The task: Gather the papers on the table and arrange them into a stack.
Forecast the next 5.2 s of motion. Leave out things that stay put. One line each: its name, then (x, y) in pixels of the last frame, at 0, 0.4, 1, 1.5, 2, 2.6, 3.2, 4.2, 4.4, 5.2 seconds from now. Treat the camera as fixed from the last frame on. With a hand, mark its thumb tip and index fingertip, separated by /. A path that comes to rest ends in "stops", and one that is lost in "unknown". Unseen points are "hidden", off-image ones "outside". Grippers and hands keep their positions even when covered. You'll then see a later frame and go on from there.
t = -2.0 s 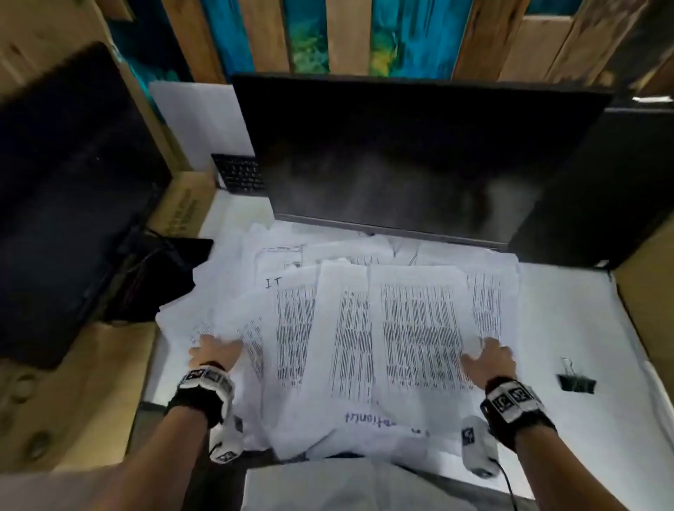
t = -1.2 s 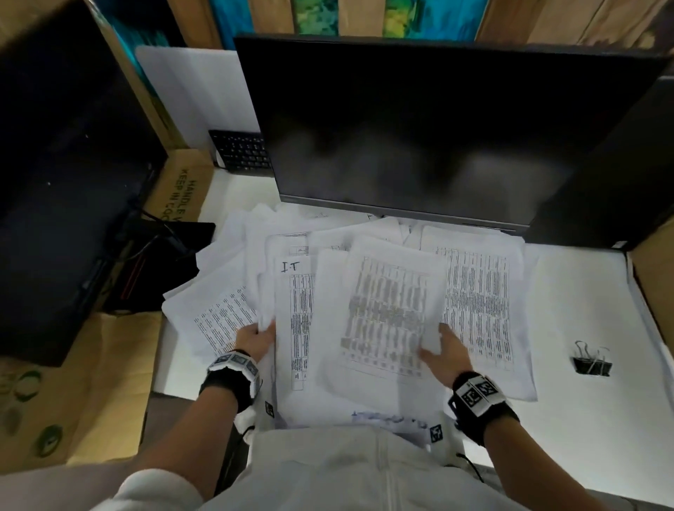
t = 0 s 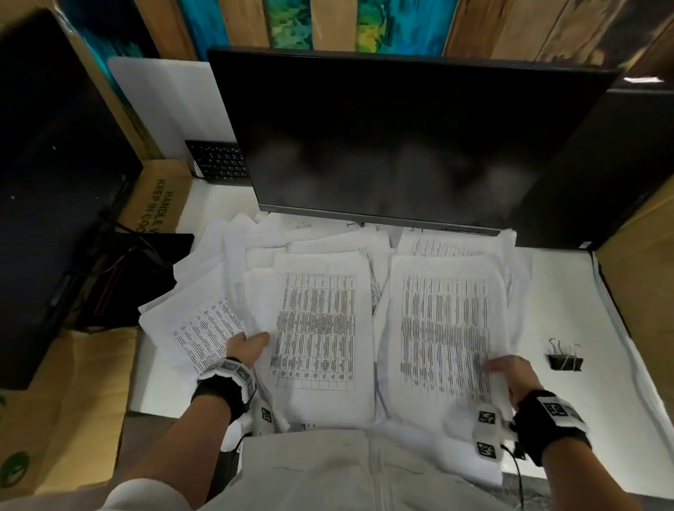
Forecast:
stack of white printed papers: (353, 332) (357, 335) (355, 338) (338, 336) (344, 332) (341, 329) (339, 329) (342, 334) (337, 335) (357, 336)
left hand: (274, 339)/(265, 343) (278, 336)/(257, 342) (299, 338)/(279, 333) (279, 311)/(271, 326) (278, 327)/(272, 331) (286, 339)/(272, 335) (290, 345)/(278, 344) (267, 337)/(260, 335) (260, 343)/(254, 335) (228, 338)/(209, 342)
right hand: (473, 366)/(479, 370) (482, 356)/(482, 357) (416, 337)/(415, 322) (391, 331)/(404, 316) (413, 358)/(410, 343) (414, 330)/(418, 333) (434, 303)/(449, 318) (440, 326)/(436, 323) (440, 330)/(436, 323) (426, 335)/(449, 335)

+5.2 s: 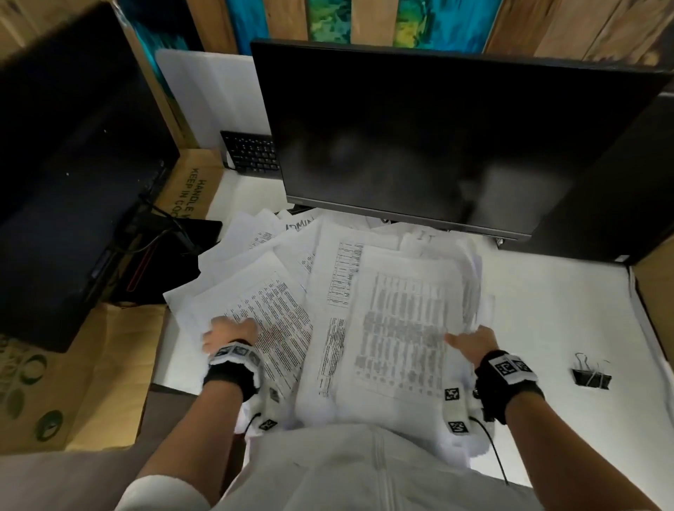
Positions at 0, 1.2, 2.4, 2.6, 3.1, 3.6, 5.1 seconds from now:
stack of white printed papers: (374, 332) (396, 313) (382, 331) (385, 326) (366, 327) (363, 320) (362, 329)
left hand: (249, 323)/(231, 325) (319, 239)/(332, 240) (328, 306)/(328, 309) (300, 305)/(287, 309) (317, 276)/(317, 300) (319, 310)/(313, 314) (316, 318)/(312, 322)
right hand: (445, 337)/(468, 339) (453, 347)/(458, 348) (431, 338)/(445, 341) (453, 336)/(461, 336) (412, 327)/(415, 322) (464, 319)/(476, 313) (455, 360)/(456, 356)

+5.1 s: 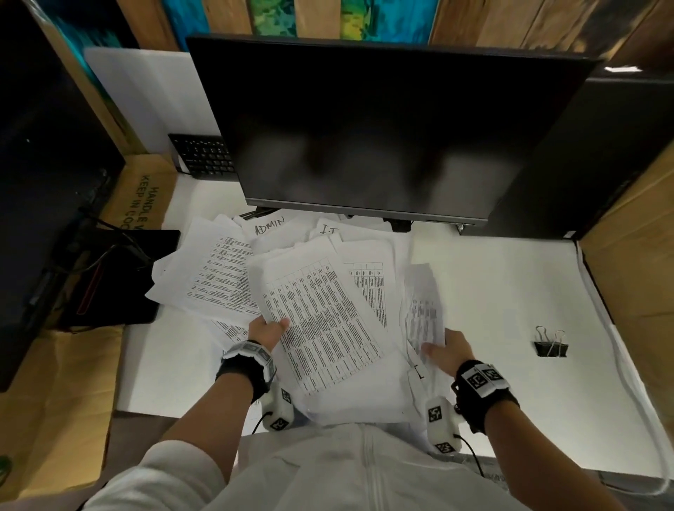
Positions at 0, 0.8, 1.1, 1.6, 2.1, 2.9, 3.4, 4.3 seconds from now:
stack of white printed papers: (335, 327) (341, 325) (342, 326) (339, 329) (352, 321) (346, 331) (352, 321) (354, 318)
left hand: (287, 321)/(284, 325) (289, 329)/(282, 326) (283, 331)/(277, 332) (284, 330)/(277, 332) (291, 306)/(279, 317) (274, 318)/(273, 325) (274, 320)/(277, 330) (313, 320)/(287, 320)
right hand: (427, 347)/(428, 343) (452, 337)/(457, 341) (464, 322)/(460, 309) (553, 249)/(549, 241) (400, 318)/(421, 308) (402, 330)/(406, 337) (417, 312)/(434, 301) (389, 317)/(399, 310)

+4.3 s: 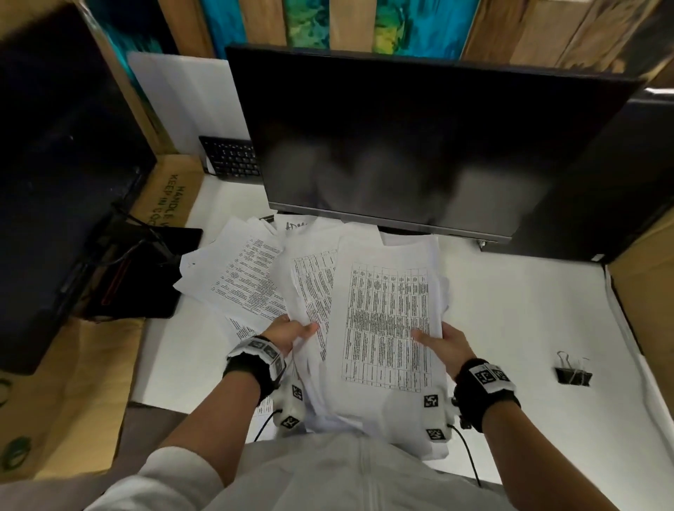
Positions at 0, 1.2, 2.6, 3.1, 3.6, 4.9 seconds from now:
stack of white printed papers: (369, 329) (383, 334) (369, 332) (367, 341) (375, 336) (352, 328)
left hand: (327, 327)/(300, 325) (289, 287)/(274, 287) (296, 319)/(295, 318) (304, 318)/(299, 330) (274, 324)/(253, 312) (292, 283)/(299, 307)
right hand: (404, 330)/(415, 324) (430, 344)/(448, 339) (432, 337)/(441, 340) (421, 336)/(432, 339) (448, 356)/(454, 348) (417, 317)/(430, 325)

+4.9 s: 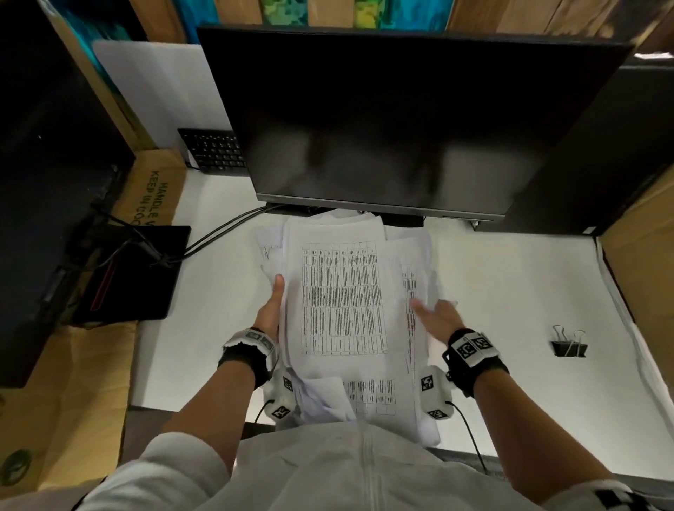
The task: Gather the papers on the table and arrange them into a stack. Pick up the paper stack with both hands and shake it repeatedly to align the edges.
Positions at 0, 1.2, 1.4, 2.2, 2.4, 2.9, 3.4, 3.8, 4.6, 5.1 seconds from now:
stack of white printed papers: (350, 316) (352, 311) (353, 314) (349, 336) (350, 336) (376, 276) (355, 338) (359, 271) (404, 164) (403, 195)
left hand: (286, 276)/(295, 299) (288, 317)/(291, 313) (302, 318)/(297, 312) (326, 360)/(313, 355) (313, 373)/(320, 356) (323, 293)/(318, 263) (301, 360)/(302, 344) (319, 281)/(305, 258) (350, 220)/(334, 218) (367, 233)/(360, 195)
right hand: (414, 301)/(427, 308) (441, 342)/(434, 340) (430, 364)/(425, 364) (391, 335)/(424, 319) (395, 345)/(404, 322) (451, 303)/(440, 271) (406, 348)/(417, 335) (415, 288)/(429, 265) (457, 217)/(472, 195) (435, 225)/(452, 206)

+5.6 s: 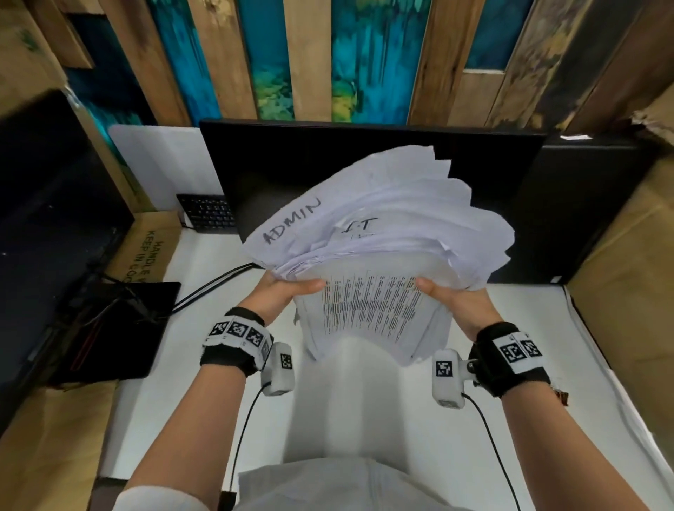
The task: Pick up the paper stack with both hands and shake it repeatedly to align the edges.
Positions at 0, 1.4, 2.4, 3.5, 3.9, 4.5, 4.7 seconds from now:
stack of white printed papers: (375, 263) (378, 271) (385, 291) (380, 282) (377, 288) (376, 306) (386, 303)
left hand: (333, 286)/(328, 257) (355, 267)/(346, 245) (319, 269)/(321, 237) (349, 293)/(334, 275) (353, 273)/(332, 264) (352, 282)/(346, 270) (296, 309)/(287, 308)
right hand: (412, 277)/(424, 252) (410, 278)/(428, 263) (416, 282)/(421, 268) (447, 231)/(438, 240) (444, 253)/(437, 245) (425, 263)/(422, 266) (463, 260)/(466, 270)

